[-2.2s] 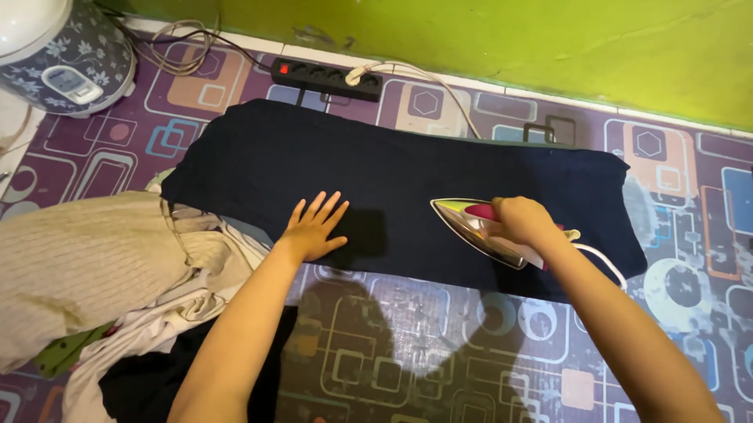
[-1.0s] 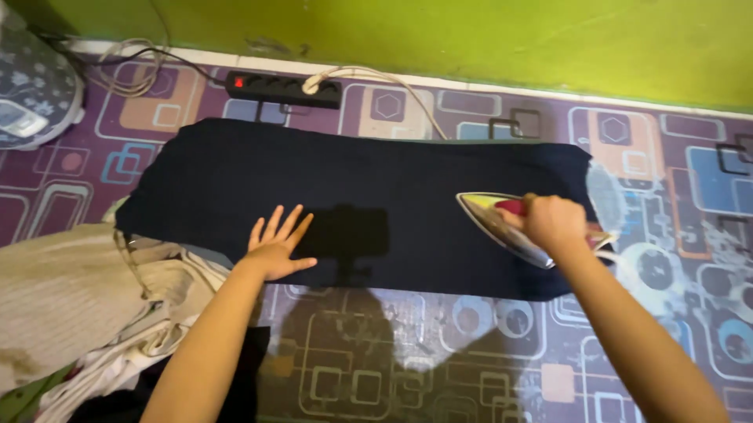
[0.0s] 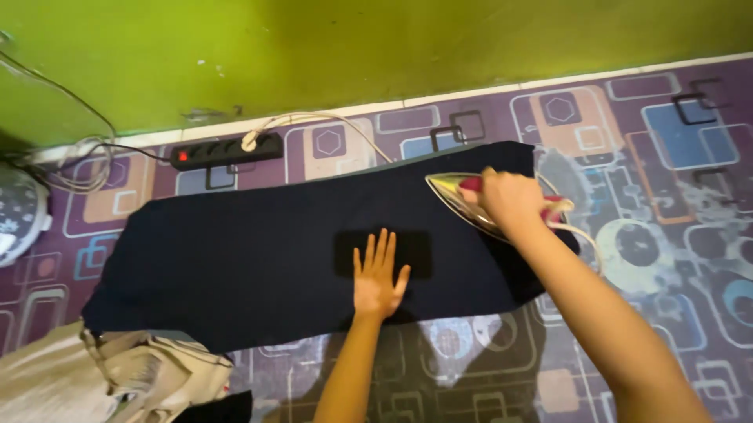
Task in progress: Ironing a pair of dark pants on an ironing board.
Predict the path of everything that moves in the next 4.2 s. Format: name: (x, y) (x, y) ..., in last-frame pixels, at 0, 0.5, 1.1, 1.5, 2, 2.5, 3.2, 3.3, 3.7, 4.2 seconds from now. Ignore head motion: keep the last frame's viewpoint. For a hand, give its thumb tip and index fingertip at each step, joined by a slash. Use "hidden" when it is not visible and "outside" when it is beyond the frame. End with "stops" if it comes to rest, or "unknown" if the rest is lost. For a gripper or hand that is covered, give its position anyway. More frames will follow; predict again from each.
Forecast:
pink and cream clothes iron: (487, 204) (501, 189) (466, 191) (529, 188) (519, 285) (504, 303) (464, 244) (476, 236) (429, 278) (394, 275)
left hand: (407, 266)/(390, 233) (406, 267)/(389, 233) (407, 268)/(390, 234) (408, 269)/(391, 235) (379, 262)/(381, 241) (378, 262)/(381, 241) (381, 266)/(372, 245) (374, 269)/(366, 249) (299, 316)/(291, 301) (277, 349)/(274, 340)
right hand: (460, 194)/(493, 187) (475, 171)/(508, 172) (439, 173)/(473, 174) (509, 166)/(549, 171) (488, 285)/(524, 271) (472, 306)/(509, 302) (438, 226)/(471, 223) (447, 225)/(483, 222) (405, 288)/(430, 267) (363, 280)/(394, 263)

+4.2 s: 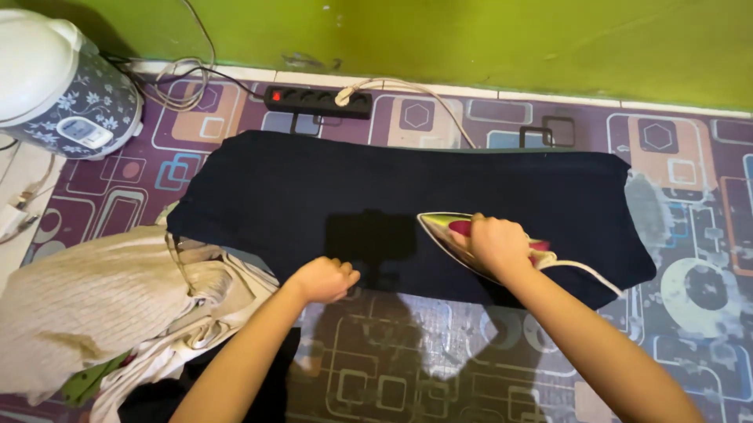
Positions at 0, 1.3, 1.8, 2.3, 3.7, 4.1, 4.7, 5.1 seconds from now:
pink and cream clothes iron: (476, 244) (453, 259) (449, 222) (468, 235) (549, 262) (536, 253) (505, 211) (488, 190)
left hand: (344, 288)/(343, 279) (338, 286)/(336, 284) (339, 283)/(335, 282) (339, 282)/(336, 283) (338, 279)/(338, 278) (334, 274)/(337, 271) (409, 298)/(416, 248) (398, 306)/(418, 249)
right hand: (446, 242)/(477, 234) (426, 259)/(455, 247) (423, 211)/(453, 211) (448, 238)/(471, 222) (518, 272)/(545, 253) (505, 257)/(538, 246) (481, 200)/(508, 193) (462, 176)/(490, 175)

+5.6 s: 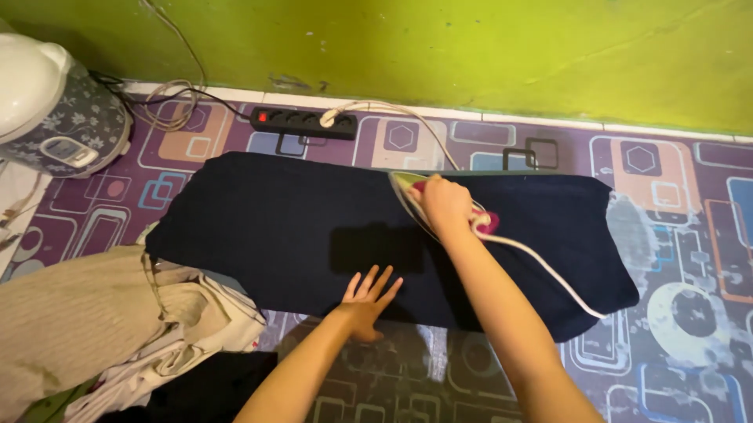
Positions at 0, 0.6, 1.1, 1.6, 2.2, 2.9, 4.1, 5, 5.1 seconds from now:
pink and cream clothes iron: (433, 204) (491, 203) (547, 202) (547, 205) (546, 214) (559, 223) (596, 250) (591, 293) (584, 288)
right hand: (412, 189)/(438, 189) (466, 192)/(500, 187) (518, 193)/(552, 189) (519, 199)/(552, 191) (522, 210)/(553, 198) (533, 220)/(561, 211) (573, 244)/(607, 237) (563, 292)/(599, 284) (553, 284)/(589, 276)

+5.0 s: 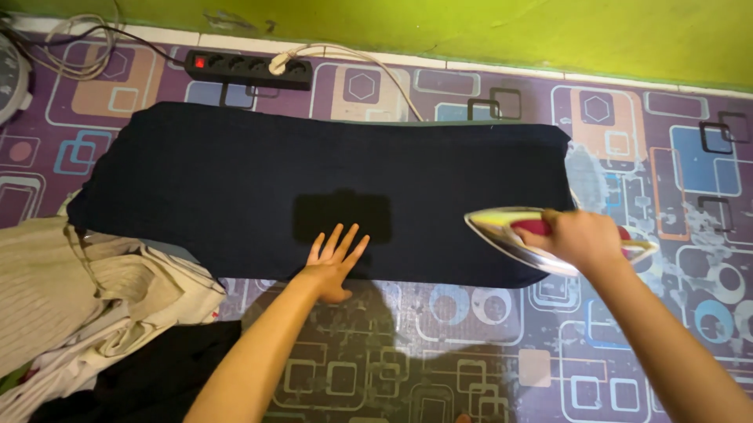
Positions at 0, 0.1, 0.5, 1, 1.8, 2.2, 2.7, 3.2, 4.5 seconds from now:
pink and cream clothes iron: (539, 237) (533, 233) (532, 254) (519, 246) (481, 242) (486, 239) (456, 247) (415, 252) (425, 183)
left hand: (348, 298)/(368, 237) (347, 298)/(368, 238) (347, 297)/(366, 236) (349, 296)/(368, 236) (345, 291)/(362, 232) (343, 274)/(345, 229) (320, 263)/(320, 226) (304, 261)/(296, 219) (308, 259)/(294, 220)
right hand: (515, 238)/(545, 229) (507, 231)/(536, 222) (511, 264)/(544, 255) (495, 250)/(527, 241) (454, 243)/(480, 232) (472, 248)/(485, 226) (439, 255)/(453, 231) (401, 265)/(420, 244) (404, 178)/(430, 169)

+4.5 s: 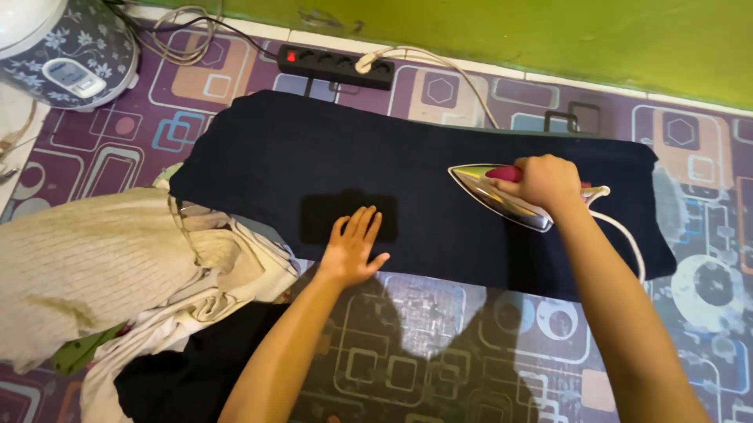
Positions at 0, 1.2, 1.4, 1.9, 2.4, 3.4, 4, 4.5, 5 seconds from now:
pink and cream clothes iron: (513, 192) (452, 162) (476, 172) (540, 177) (598, 175) (748, 211) (721, 237) (727, 246) (727, 246)
dark navy pants: (414, 194) (414, 194) (414, 194) (414, 194) (414, 194) (414, 194) (406, 192) (419, 192) (428, 182)
left hand: (387, 254)/(378, 214) (387, 255)/(377, 214) (389, 257)/(377, 213) (390, 257)/(377, 213) (390, 256)/(379, 212) (326, 219)/(295, 201) (264, 208)/(231, 218) (278, 191)/(263, 208) (238, 125)/(207, 124)
right hand: (493, 185)/(519, 177) (434, 155)/(463, 153) (455, 160)/(485, 157) (523, 163)/(558, 167) (579, 158)/(616, 168) (734, 217)/(745, 221) (714, 249)/(723, 251) (629, 280)/(585, 291) (648, 239)/(645, 231)

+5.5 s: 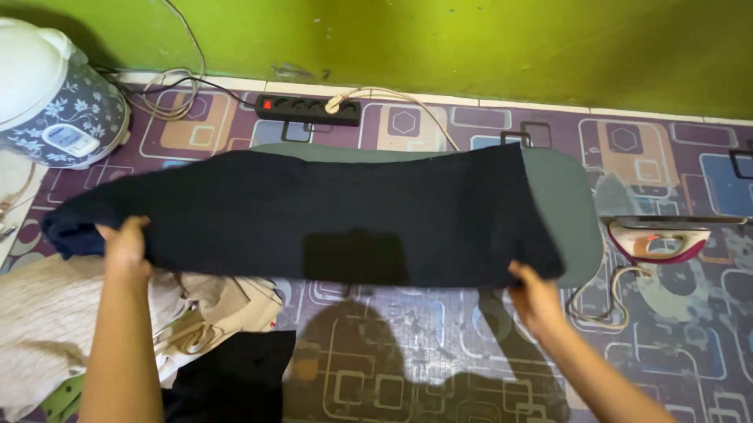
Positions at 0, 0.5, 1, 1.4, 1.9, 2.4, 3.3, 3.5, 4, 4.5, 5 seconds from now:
pink and cream clothes iron: (665, 237) (665, 237) (659, 239) (661, 191) (508, 272) (502, 269) (464, 259) (460, 262) (471, 255) (520, 264) (493, 254)
left hand: (141, 216)/(98, 204) (175, 240)/(110, 235) (347, 248)/(333, 222) (348, 252)/(337, 225) (348, 256)/(336, 227) (347, 256)/(336, 226) (359, 265)/(337, 226) (360, 271)/(337, 226) stops
right hand: (515, 263)/(525, 244) (551, 298)/(548, 303) (655, 254)/(671, 250) (676, 207)/(684, 212) (488, 284)/(521, 269) (477, 275)/(506, 262) (439, 266)/(467, 252) (435, 268)/(462, 252) (447, 258)/(477, 247) (497, 264)/(528, 254) (472, 253)/(504, 242)

